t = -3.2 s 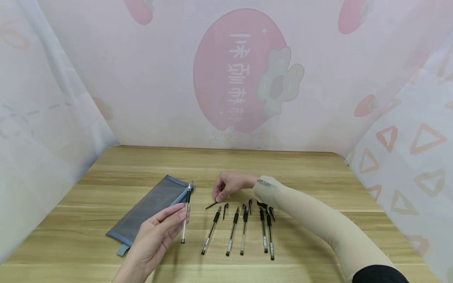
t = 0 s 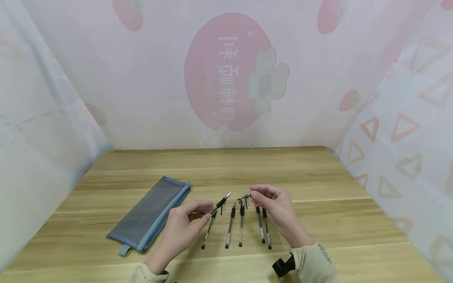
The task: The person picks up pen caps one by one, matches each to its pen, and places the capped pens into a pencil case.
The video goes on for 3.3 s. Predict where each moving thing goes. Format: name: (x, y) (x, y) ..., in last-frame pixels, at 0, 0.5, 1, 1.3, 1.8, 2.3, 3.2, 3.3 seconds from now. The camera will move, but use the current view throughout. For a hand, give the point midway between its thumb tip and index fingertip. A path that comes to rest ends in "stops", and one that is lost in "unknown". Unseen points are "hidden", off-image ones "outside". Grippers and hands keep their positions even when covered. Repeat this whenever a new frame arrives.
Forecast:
clear gel pen with black grip: (214, 211) (219, 215) (220, 216) (218, 209) (222, 198) (220, 201) (218, 203) (218, 204)
clear pen cap with black clip: (246, 197) (243, 199) (239, 205) (239, 203) (244, 197) (243, 198) (240, 202) (240, 204)
left hand: (207, 210) (212, 215) (213, 213) (206, 204) (197, 199) (197, 202) stops
right hand: (245, 191) (241, 193) (237, 200) (237, 201) (243, 196) (241, 198) (239, 202) (239, 203)

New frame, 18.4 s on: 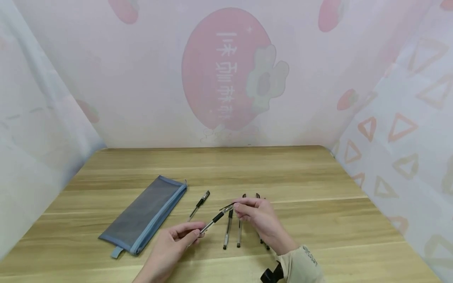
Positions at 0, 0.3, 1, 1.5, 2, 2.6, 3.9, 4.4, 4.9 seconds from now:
clear gel pen with black grip: (208, 226) (205, 223) (201, 219) (202, 220) (202, 221) (201, 222) (204, 219) stops
clear pen cap with black clip: (228, 208) (226, 212) (224, 213) (225, 213) (225, 215) (224, 216) (226, 211) stops
left hand: (197, 226) (191, 220) (185, 216) (187, 219) (188, 221) (187, 222) (190, 220) stops
right hand: (227, 205) (224, 209) (222, 212) (224, 211) (224, 214) (224, 216) (225, 209) (225, 208) (227, 205)

